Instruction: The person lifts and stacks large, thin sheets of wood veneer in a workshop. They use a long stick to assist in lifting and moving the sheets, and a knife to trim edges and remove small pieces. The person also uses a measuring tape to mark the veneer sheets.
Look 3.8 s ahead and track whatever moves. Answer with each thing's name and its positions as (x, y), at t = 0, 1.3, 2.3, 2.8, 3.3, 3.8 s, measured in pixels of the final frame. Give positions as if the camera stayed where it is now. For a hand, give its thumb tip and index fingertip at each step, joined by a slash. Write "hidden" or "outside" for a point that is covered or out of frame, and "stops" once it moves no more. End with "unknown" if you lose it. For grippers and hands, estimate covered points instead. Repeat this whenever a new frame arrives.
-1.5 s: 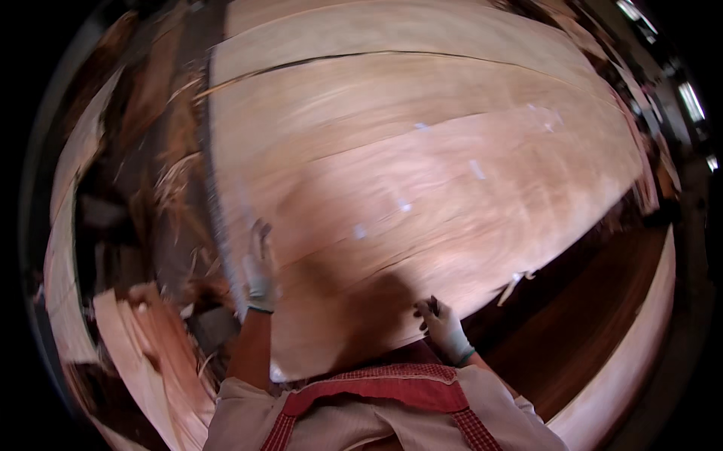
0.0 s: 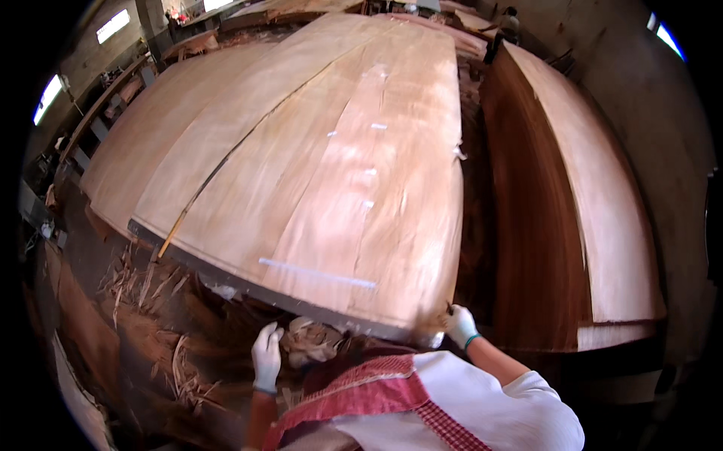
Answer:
large veneer sheet with tape patches: (333, 169) (288, 140) (237, 162) (224, 152) (247, 129) (294, 135)
long thin stick: (258, 122) (258, 122) (240, 137) (203, 154) (178, 267) (184, 265)
black-handled knife: (450, 309) (466, 202) (265, 219) (219, 224) (232, 222) (293, 247)
left hand: (273, 336)/(275, 327) (191, 364)/(192, 366) (181, 256)/(183, 251) (147, 222)/(145, 219) (173, 267)/(172, 262) (185, 285)/(185, 290)
right hand: (439, 313)/(442, 308) (497, 145)/(484, 144) (417, 286)/(423, 291) (209, 210)/(213, 208) (224, 203)/(225, 205) (279, 243)/(280, 243)

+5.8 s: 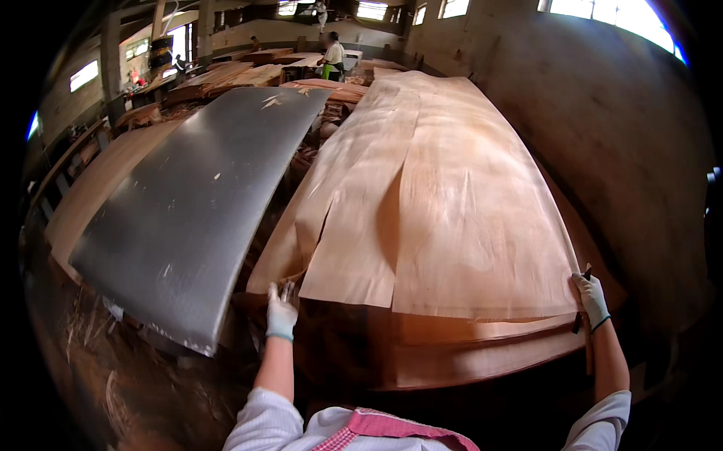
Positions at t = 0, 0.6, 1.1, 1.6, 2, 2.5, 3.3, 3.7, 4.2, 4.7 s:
large veneer sheet with tape patches: (429, 197) (474, 207) (468, 226) (472, 226) (484, 228) (509, 225) (501, 218) (489, 244) (483, 258) (507, 266)
long thin stick: (589, 344) (607, 321) hidden hidden hidden hidden hidden hidden hidden hidden
black-handled knife: (583, 299) (603, 271) (594, 276) (592, 278) (595, 281) (609, 280) (603, 270) (597, 277) (593, 285) (589, 292)
left hand: (267, 284)/(283, 280) (351, 284)/(347, 295) (350, 306)/(358, 310) (347, 261)/(341, 254) (387, 264)/(376, 249) (448, 325)/(438, 310) (443, 318)/(430, 306) (425, 322)/(419, 320) (423, 335)/(414, 332) (405, 335)/(395, 331)
right hand: (573, 272)/(574, 283) (597, 272)/(597, 275) (586, 275)/(587, 278) (585, 277)/(585, 281) (587, 279)/(589, 284) (605, 280)/(608, 279) (602, 271)/(605, 271) (596, 279)/(600, 278) (591, 286)/(592, 285) (588, 294)/(591, 294)

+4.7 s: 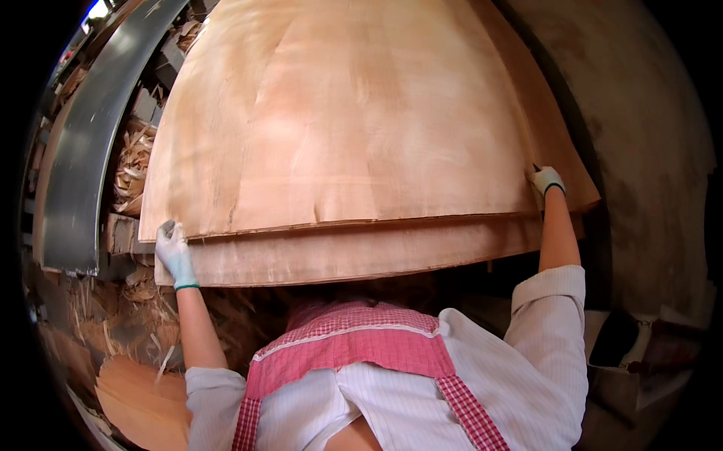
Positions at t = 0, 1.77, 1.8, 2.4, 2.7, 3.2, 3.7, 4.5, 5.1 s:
large veneer sheet with tape patches: (345, 107) (460, 70) (459, 67) (488, 99) (474, 91) (335, 38) stops
long thin stick: hidden (576, 80) (570, 63) (528, 111) (528, 111) (518, 104) (268, 104) (107, 212) (88, 311)
black-handled knife: (535, 170) (586, 163) (579, 167) (574, 185) (563, 197) (523, 226) (297, 309) hidden hidden
left hand: (178, 223)/(173, 219) (313, 235)/(309, 204) (313, 235)/(308, 204) (305, 235)/(304, 201) (296, 241)/(297, 206) (312, 239)/(309, 206) (245, 299)/(269, 277) (119, 288)/(120, 282) (98, 353)/(95, 353)
right hand: (531, 173)/(541, 175) (582, 164)/(588, 168) (576, 168)/(581, 171) (572, 189)/(575, 186) (562, 198)/(567, 195) (523, 228)/(524, 226) (295, 315)/(306, 326) (116, 277)/(122, 279) (64, 259)/(63, 255)

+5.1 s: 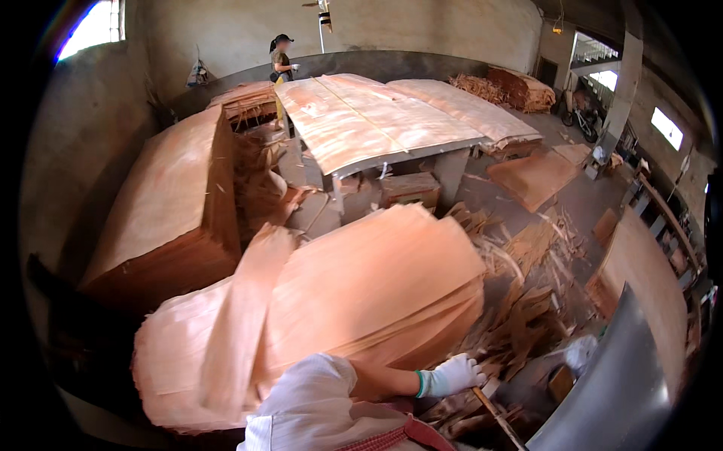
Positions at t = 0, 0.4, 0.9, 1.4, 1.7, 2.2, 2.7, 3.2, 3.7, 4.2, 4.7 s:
long thin stick: (500, 419) (550, 330) (575, 250) (576, 227) (580, 213) (587, 201) (586, 193) (580, 192) (631, 205) (641, 222) (636, 253)
black-handled knife: hidden hidden hidden hidden hidden hidden hidden hidden (606, 206) (610, 246) (597, 271)
left hand: (465, 385)/(472, 380) (522, 295)/(525, 288) (540, 238)/(540, 232) (544, 220)/(543, 219) (561, 204)/(560, 205) (564, 199)/(562, 199) (560, 190)/(559, 191) (555, 191)/(553, 192) (578, 197)/(576, 198) (608, 213)/(605, 214) (607, 241)/(605, 241)
right hand: outside (595, 364)/(590, 365) (614, 259)/(609, 259) (611, 228)/(608, 228) (617, 222)/(614, 221) (612, 208)/(610, 208) (605, 194)/(602, 194) (604, 193)/(600, 193) (612, 206)/(610, 206) (615, 248)/(614, 248) (598, 268)/(597, 274)

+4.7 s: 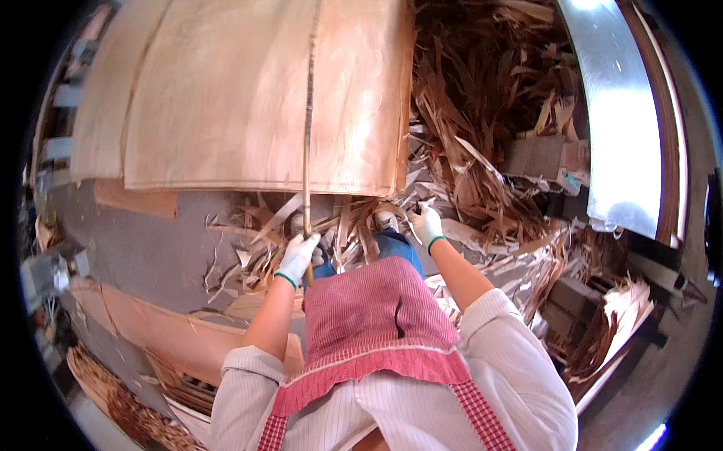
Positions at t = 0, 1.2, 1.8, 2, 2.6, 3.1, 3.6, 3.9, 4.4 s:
long thin stick: (310, 107) (300, 53) (277, 207) (258, 196) (406, 297) (534, 369) (611, 319) (632, 301) hidden
black-handled knife: (417, 211) (290, 164) (226, 170) (253, 158) (320, 133) (574, 343) (651, 295) (668, 261) (672, 239)
large veneer sheet with dark crack: (265, 85) (238, 53) (208, 61) (201, 71) (202, 46) (374, 59) (554, 65) (594, 71) (616, 93)
left hand: (316, 235)/(317, 239) (288, 229)/(287, 233) (290, 208)/(293, 211) (271, 202)/(272, 205) (217, 233)/(229, 224) (208, 256)/(222, 246) (350, 186)/(346, 177) (498, 149)/(491, 141) (597, 196)/(593, 190)
right hand: (410, 213)/(417, 207) (286, 170)/(291, 164) (220, 175)/(229, 169) (238, 164)/(252, 159) (300, 131)/(301, 139) (578, 309)/(576, 307) (654, 274)/(651, 275) (668, 247)/(667, 251) (670, 236)/(669, 238)

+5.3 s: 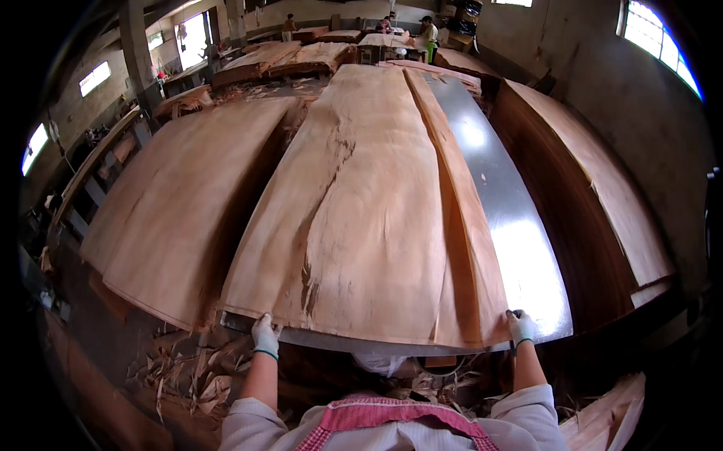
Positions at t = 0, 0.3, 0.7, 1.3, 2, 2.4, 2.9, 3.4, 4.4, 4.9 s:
long thin stick: hidden (499, 347) (497, 372) (532, 348) (413, 181) (427, 168) stops
black-handled knife: (516, 316) hidden hidden hidden (457, 350) (559, 450) (604, 440) (675, 354) (629, 232) (597, 166)
large veneer sheet with dark crack: (367, 203) (365, 210) (365, 202) (387, 202) (432, 205) stops
short veneer piece: hidden hidden hidden hidden (624, 440) (624, 440) (622, 442) (692, 333) (634, 202) (598, 157)
left hand: (265, 315)/(264, 314) (340, 328)/(327, 318) (385, 335)/(366, 315) (385, 335)/(366, 314) (410, 280)/(409, 284) (425, 272)/(421, 254) (569, 317)/(568, 312) (633, 315)/(632, 311) (600, 232)/(595, 229) (565, 187)/(558, 185)
right hand: (507, 315)/(513, 316) (499, 351)/(506, 351) (496, 407)/(503, 406) (533, 365)/(539, 365) (455, 356)/(455, 351) (584, 435)/(582, 433) (617, 436)/(616, 434) (682, 348)/(686, 343) (632, 223)/(628, 228) (594, 160)/(593, 165)

